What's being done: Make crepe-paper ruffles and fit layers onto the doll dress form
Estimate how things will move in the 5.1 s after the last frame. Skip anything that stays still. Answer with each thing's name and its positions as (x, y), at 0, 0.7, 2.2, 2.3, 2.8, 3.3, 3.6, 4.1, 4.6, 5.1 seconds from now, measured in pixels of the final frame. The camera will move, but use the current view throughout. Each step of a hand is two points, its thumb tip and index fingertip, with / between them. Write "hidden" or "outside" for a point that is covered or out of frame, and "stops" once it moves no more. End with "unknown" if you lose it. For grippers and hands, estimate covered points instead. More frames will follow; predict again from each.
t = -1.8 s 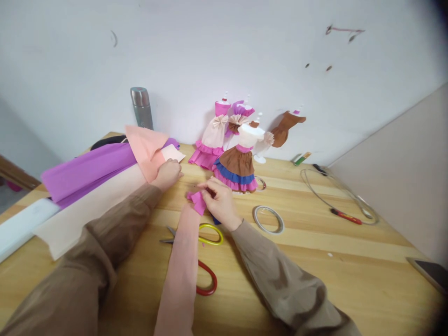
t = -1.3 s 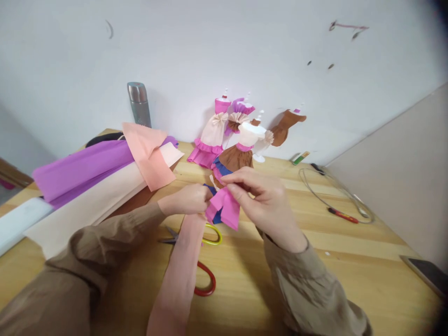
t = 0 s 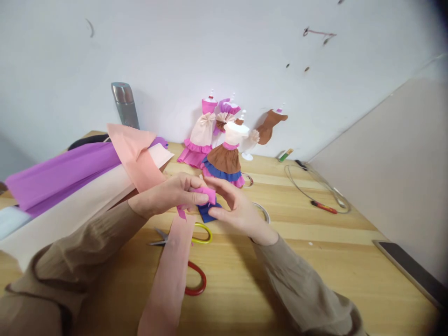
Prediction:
narrow magenta crepe-paper strip: (199, 195) (185, 208) stops
doll dress form with brown, blue and pink skirt: (227, 154) (226, 155) (224, 164) stops
left hand: (212, 199)/(204, 207) (198, 173)/(199, 173) (231, 153)/(231, 149) (231, 152)/(230, 149) (231, 154)/(232, 149) (231, 153)/(231, 150) (230, 153)/(231, 149) (232, 154)/(234, 150) stops
right hand: (205, 210)/(202, 183) (242, 142)/(240, 143) (234, 150)/(237, 156) (233, 152)/(236, 156) (231, 153)/(237, 158) (236, 149)/(240, 153) (236, 148)/(238, 155) (235, 154)/(237, 158) (246, 145)/(245, 159) (229, 154)/(239, 158)

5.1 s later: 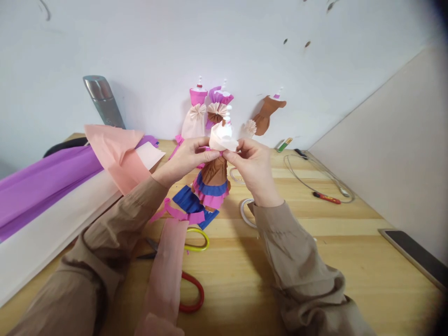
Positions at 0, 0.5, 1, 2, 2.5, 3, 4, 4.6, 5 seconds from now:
doll dress form with brown, blue and pink skirt: (216, 165) (216, 166) (216, 166) (225, 169) stops
long peach crepe-paper strip: (167, 273) (167, 273) (167, 273) (167, 273) (167, 273) (163, 301) (237, 212) (236, 185) (234, 170)
left hand: (224, 154)/(226, 148) (226, 155)/(228, 149) (227, 155)/(227, 151) (172, 98)/(174, 75) (170, 165)/(166, 173) (173, 223)/(170, 222) (203, 163)/(191, 163) (195, 162)/(192, 163) (195, 152)/(193, 157)
right hand: (221, 152)/(233, 156) (227, 153)/(234, 154) (237, 142)/(242, 148) (265, 179)/(259, 183) (263, 199)/(260, 205) unknown

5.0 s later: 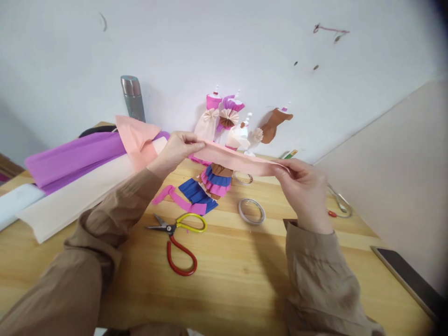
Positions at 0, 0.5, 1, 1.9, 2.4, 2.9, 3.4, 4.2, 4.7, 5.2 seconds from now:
long peach crepe-paper strip: (237, 162) (233, 163) (235, 168) (319, 227) (293, 243) (297, 242) (283, 239) (286, 241) (287, 238) (282, 243)
left hand: (207, 145)/(204, 149) (203, 145)/(205, 149) (203, 145)/(203, 153) (232, 253)/(222, 253) (231, 249)/(228, 255) (236, 230)/(237, 236) (243, 223)/(243, 226) (240, 222)/(245, 211) (241, 214)/(241, 214) (240, 206)/(236, 214)
right hand: (273, 167)/(268, 166) (269, 171)/(262, 169) (269, 180)/(269, 182) (303, 204)/(311, 212) (264, 225)/(267, 225) (275, 217)/(278, 219) (271, 217)/(268, 219) (260, 217)/(260, 220) (276, 217)/(271, 217) (262, 229)/(256, 225)

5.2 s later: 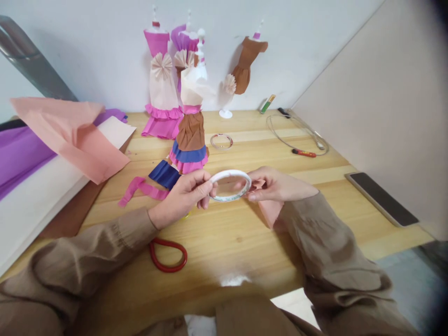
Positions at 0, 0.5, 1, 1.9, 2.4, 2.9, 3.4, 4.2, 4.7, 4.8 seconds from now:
long peach crepe-paper strip: (270, 210) (268, 210) (259, 217) (255, 230) (259, 219) (251, 233) (246, 241) (243, 247) (250, 246) (250, 246)
thin white tape roll: (230, 186) (238, 175) (228, 183) (214, 191) (220, 194) (218, 191) (215, 191) (213, 190) (221, 195) (221, 195)
left hand: (217, 185)/(215, 195) (212, 185)/(216, 191) (217, 201)/(222, 201) (212, 197)/(215, 203) (218, 196)/(215, 205) (219, 198)/(217, 203) (222, 203)/(219, 206) (220, 201)/(217, 207) (220, 202)/(217, 211) (220, 202)/(218, 212)
right hand: (246, 201)/(240, 197) (257, 172)/(249, 180) (238, 163)/(243, 179) (226, 200)/(224, 200) (245, 182)/(244, 185) (231, 195)/(244, 201) (229, 198)/(241, 205) (232, 197)/(234, 202) (237, 204)/(229, 205) (238, 204)/(230, 206)

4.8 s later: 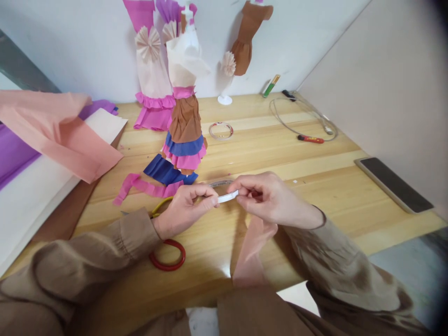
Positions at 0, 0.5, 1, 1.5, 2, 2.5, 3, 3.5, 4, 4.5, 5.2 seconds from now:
long peach crepe-paper strip: (253, 244) (259, 241) (267, 230) (254, 238) (257, 232) (260, 229) (260, 230) (263, 227) (267, 235) (263, 240) (257, 227)
thin white tape roll: (221, 190) (225, 193) (234, 192) (229, 193) (231, 194) (230, 190) (231, 190) (227, 188) (226, 190) (226, 193) (223, 184)
left hand: (220, 198)/(218, 208) (218, 196)/(222, 213) (222, 204)/(229, 211) (227, 207)/(216, 219) (229, 209)/(231, 215) (222, 203)/(231, 213) (224, 203)/(230, 206) (211, 195)/(211, 210) (207, 191)/(204, 206) stops
right hand: (240, 199)/(231, 201) (244, 198)/(232, 199) (249, 187)/(243, 185) (245, 192)/(239, 193) (242, 187)/(240, 187) (239, 186)/(238, 184) (238, 184)/(235, 182) (242, 187)/(235, 175) (245, 197)/(245, 193) (248, 198)/(248, 197) (243, 181)/(247, 184)

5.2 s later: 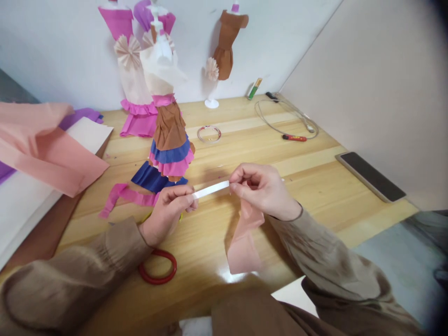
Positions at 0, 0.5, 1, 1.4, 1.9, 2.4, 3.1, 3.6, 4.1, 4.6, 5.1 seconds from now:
long peach crepe-paper strip: (246, 231) (254, 231) (260, 227) (260, 227) (241, 220) (233, 247) (267, 308) (244, 275) (239, 271) (233, 258) (233, 257)
thin white tape roll: (211, 189) (212, 190) (212, 188) (215, 191) (195, 167) (185, 159) (201, 191) (193, 208) (195, 216) stops
left hand: (194, 196)/(191, 211) (195, 194)/(191, 211) (195, 193)/(191, 212) (196, 199)/(194, 214) (166, 178)/(174, 203) (166, 167)/(172, 191) (204, 211)/(198, 220) (199, 226)/(201, 228) (193, 232)/(200, 240) (191, 229)/(197, 242) (191, 231)/(193, 240)
right hand: (230, 185)/(234, 188) (237, 183)/(241, 183) (238, 176)/(242, 181) (236, 180)/(242, 184) (237, 174)/(240, 174) (221, 190)/(219, 183) (267, 273)/(264, 268) (218, 246)/(233, 238) (216, 241)/(232, 237) (211, 224)/(227, 233) (211, 224)/(225, 232)

